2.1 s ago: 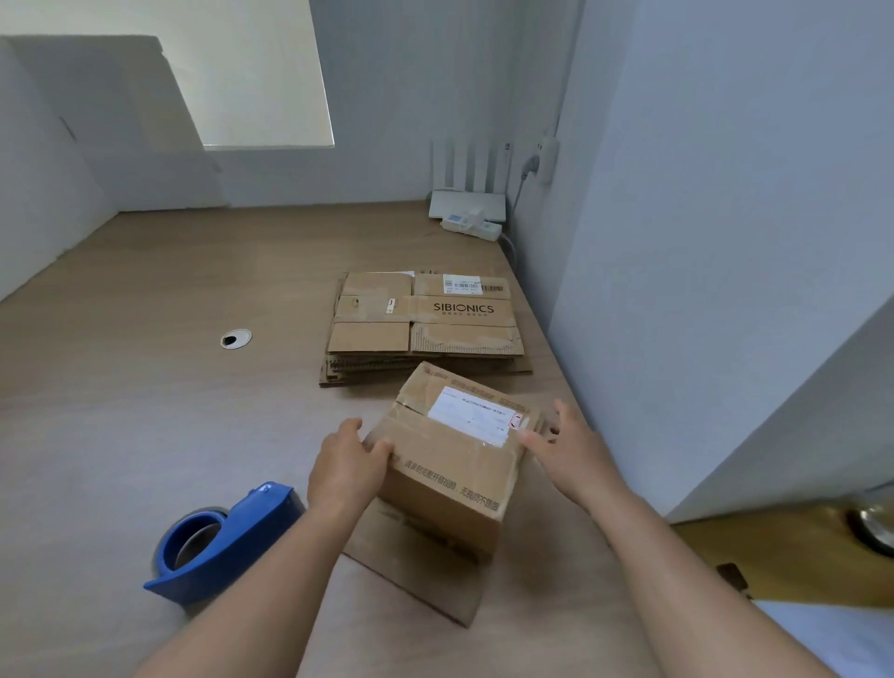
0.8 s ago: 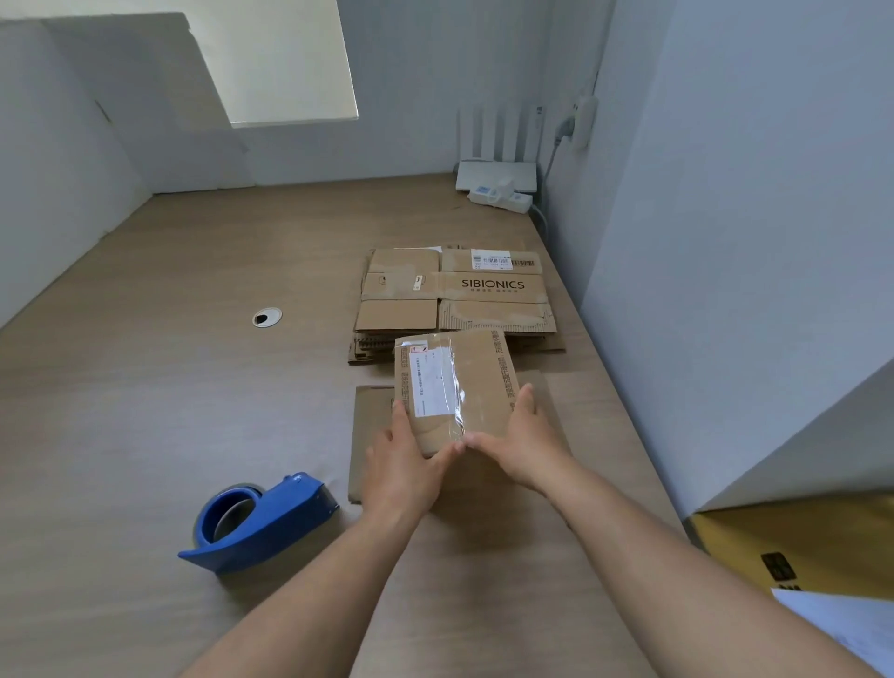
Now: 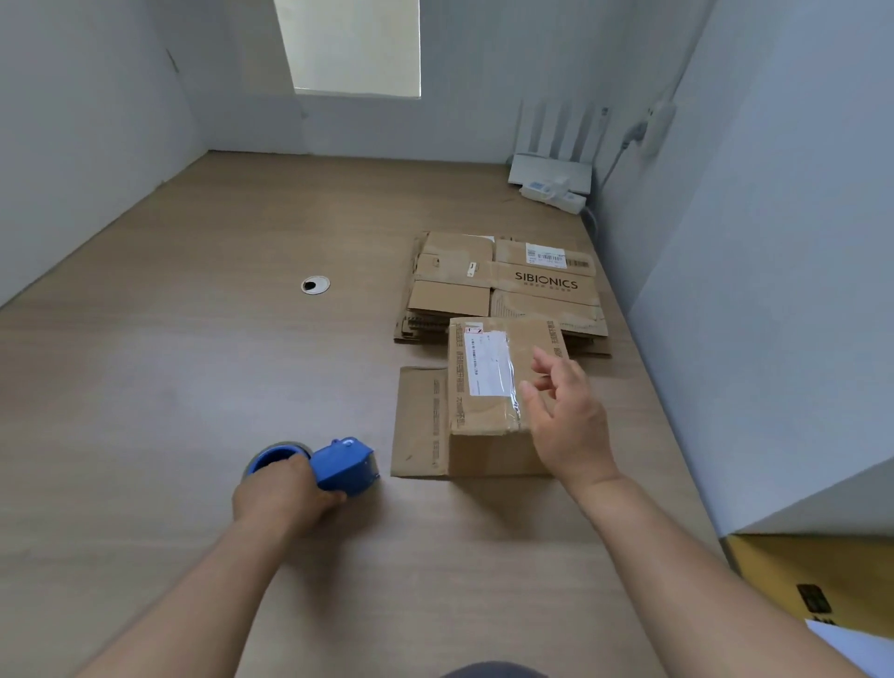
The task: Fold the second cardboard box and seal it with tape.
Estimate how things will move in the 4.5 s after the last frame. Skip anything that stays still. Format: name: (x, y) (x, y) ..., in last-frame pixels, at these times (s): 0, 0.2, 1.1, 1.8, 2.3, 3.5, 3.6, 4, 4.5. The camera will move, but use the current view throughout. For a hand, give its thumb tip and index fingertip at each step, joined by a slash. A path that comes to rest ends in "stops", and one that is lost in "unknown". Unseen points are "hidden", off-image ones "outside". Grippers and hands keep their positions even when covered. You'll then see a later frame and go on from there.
small cardboard box with white shipping label: (500, 398) (500, 398) (500, 398) (500, 398) (500, 398) (518, 391) (517, 393) (517, 392) (510, 394)
blue tape dispenser: (319, 470) (335, 453) (472, 448) (392, 434) (407, 445) (407, 454) (388, 456) (396, 441) (333, 444)
left hand: (338, 484)/(305, 474) (353, 473)/(323, 466) (473, 476)/(443, 452) (414, 447)/(383, 443) (431, 450)/(401, 450) (434, 452)/(403, 453) (415, 451)/(385, 454) (428, 430)/(392, 418) (340, 453)/(316, 439)
right hand: (525, 382)/(531, 349) (481, 402)/(480, 387) (542, 411)/(539, 422) (596, 424)/(587, 433) (629, 456)/(630, 466) (551, 404)/(600, 403) (550, 403)/(599, 401) (548, 402)/(599, 399) (555, 398)/(583, 409)

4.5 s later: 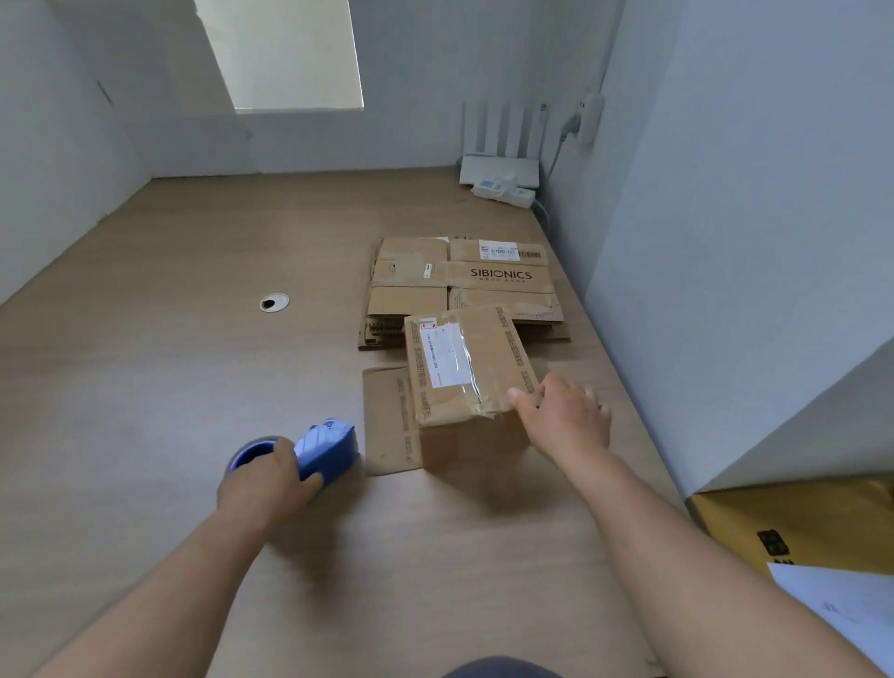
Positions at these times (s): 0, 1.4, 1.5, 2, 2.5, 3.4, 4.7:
small cardboard box with white shipping label: (471, 386) (483, 381) (484, 378) (485, 370) (475, 357) (473, 356) (478, 389)
blue tape dispenser: (300, 457) (269, 478) stops
left hand: (310, 466)/(284, 455) (427, 422)/(422, 387) (422, 421)/(426, 385) (410, 428)/(419, 408) (412, 419)/(420, 422) (407, 346)/(408, 350) (405, 449)/(403, 408)
right hand: (513, 385)/(543, 392) (526, 412)/(540, 411) (534, 412)/(541, 418) (538, 405)/(556, 414) (523, 402)/(535, 397) (497, 335)/(510, 351) (558, 411)/(537, 412)

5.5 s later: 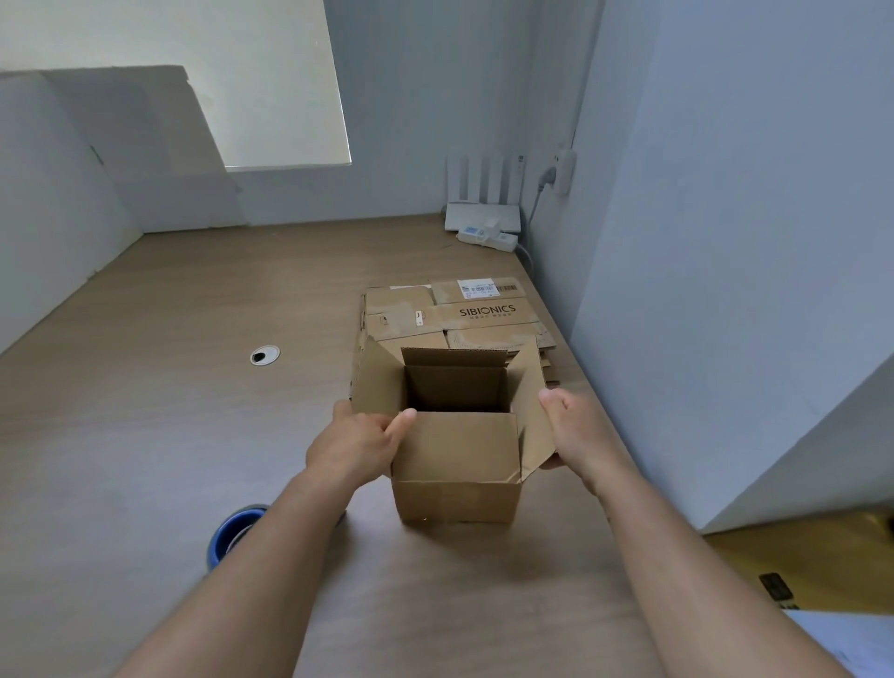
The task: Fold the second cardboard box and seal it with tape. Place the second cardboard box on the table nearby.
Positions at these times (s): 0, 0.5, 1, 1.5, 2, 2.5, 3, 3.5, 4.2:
small cardboard box with white shipping label: (455, 433) (455, 441) (444, 448) (353, 498) (396, 459) (353, 437) outside hidden hidden
left hand: (406, 404)/(396, 437) (438, 466)/(381, 369) (373, 459)/(367, 488) (209, 606)/(170, 611) (316, 561)/(321, 560) (285, 540)/(295, 527) unknown
right hand: (544, 391)/(532, 410) (513, 392)/(517, 380) (522, 412)/(542, 438) (405, 418)/(424, 449) (482, 398)/(500, 429) (447, 370)/(438, 381) outside unknown

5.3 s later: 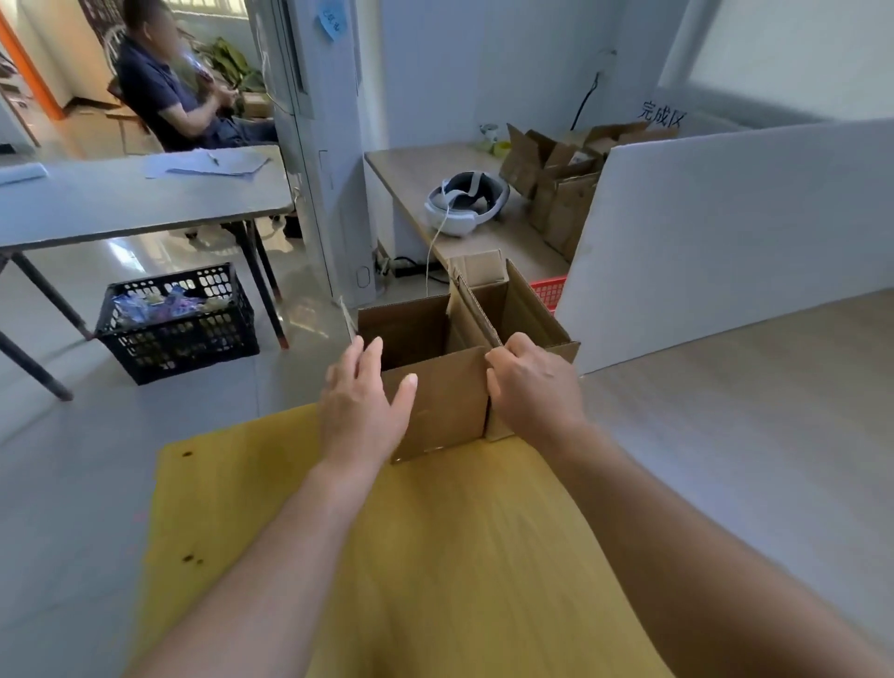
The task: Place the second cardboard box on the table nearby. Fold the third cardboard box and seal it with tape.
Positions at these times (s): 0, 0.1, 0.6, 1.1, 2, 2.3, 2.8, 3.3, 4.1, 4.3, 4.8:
left hand: (408, 374)/(374, 336) (441, 416)/(421, 384) (753, 664)/(723, 626) outside outside outside outside outside unknown
right hand: (493, 364)/(491, 370) (520, 406)/(523, 422) outside outside outside unknown

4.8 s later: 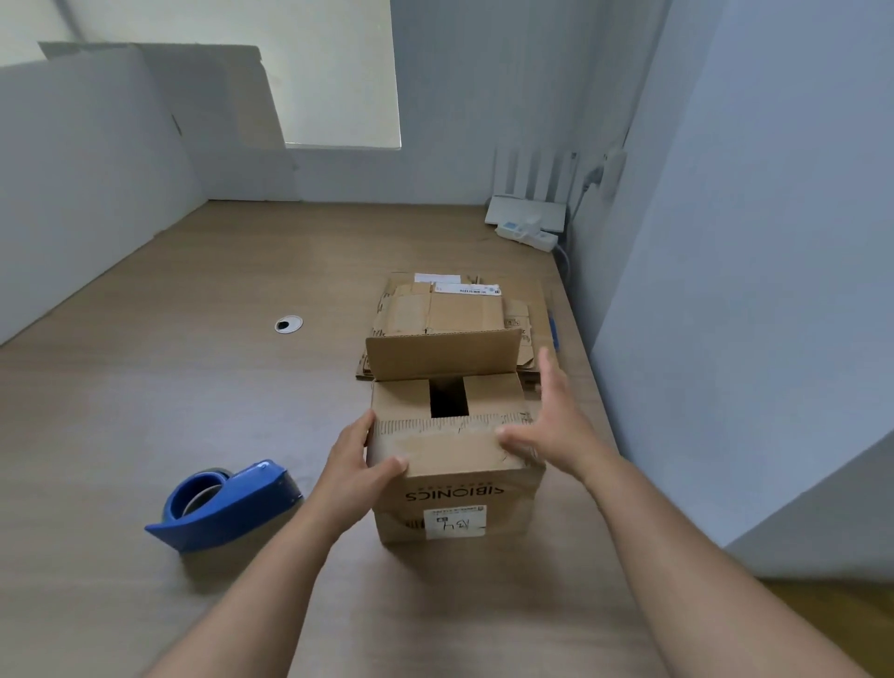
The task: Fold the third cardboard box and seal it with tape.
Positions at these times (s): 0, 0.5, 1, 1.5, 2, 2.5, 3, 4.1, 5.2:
blue tape dispenser: (223, 506) (223, 506) (223, 506) (223, 506) (223, 506) (223, 506) (223, 506) (239, 485) (396, 462)
SIBIONICS cardboard box: (451, 445) (450, 451) (451, 447) (450, 473) (444, 432) (439, 503) stops
left hand: (402, 454)/(376, 404) (402, 451)/(386, 388) (409, 440)/(388, 386) (406, 479)/(388, 427) (401, 418)/(381, 375) (397, 492)/(383, 446) (433, 493)/(402, 440) (263, 495)/(224, 502) (412, 487)/(381, 460)
right hand: (493, 431)/(540, 344) (491, 434)/(499, 389) (484, 434)/(502, 376) (484, 467)/(505, 409) (477, 412)/(500, 366) (476, 492)/(498, 440) (467, 481)/(485, 431) (434, 493)/(439, 449) (460, 445)/(465, 456)

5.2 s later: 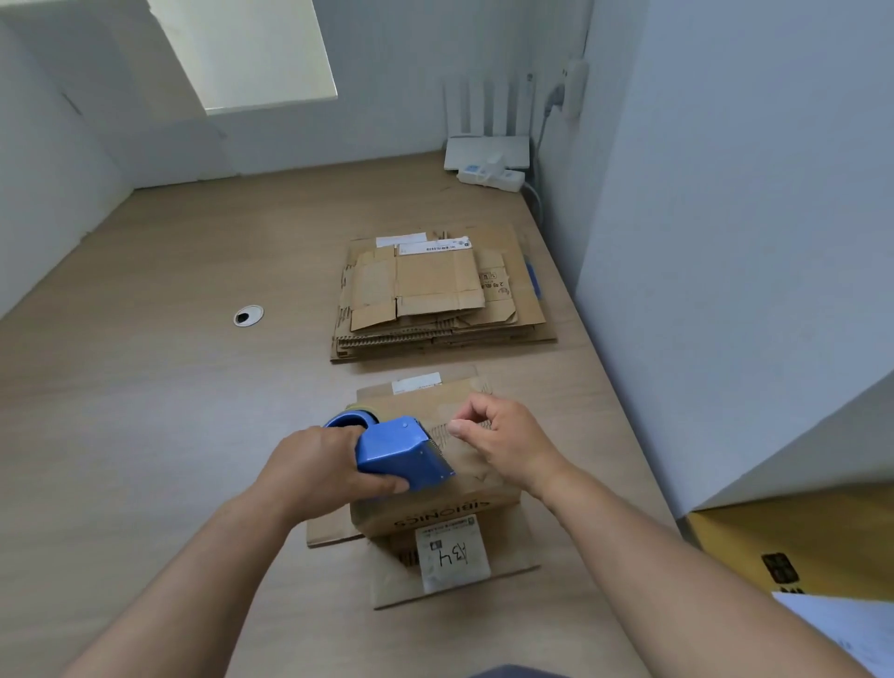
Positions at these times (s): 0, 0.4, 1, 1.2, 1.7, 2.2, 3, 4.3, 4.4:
blue tape dispenser: (384, 450) (344, 459) (348, 457) (350, 459) (346, 463) (334, 468) (260, 515) (209, 501) (209, 501)
left hand: (404, 475)/(367, 451) (378, 467)/(338, 447) (383, 461)/(342, 443) (386, 464)/(341, 445) (384, 468)/(337, 449) (374, 471)/(331, 453) (307, 501)/(270, 492) (396, 431)/(362, 464) (395, 435)/(354, 468)
right hand: (449, 422)/(455, 433) (532, 398)/(529, 410) (528, 418)/(525, 426) (504, 419)/(513, 438) (486, 416)/(487, 444) (486, 425)/(482, 451) (485, 426)/(487, 447) (452, 421)/(487, 440) (419, 430)/(495, 421)

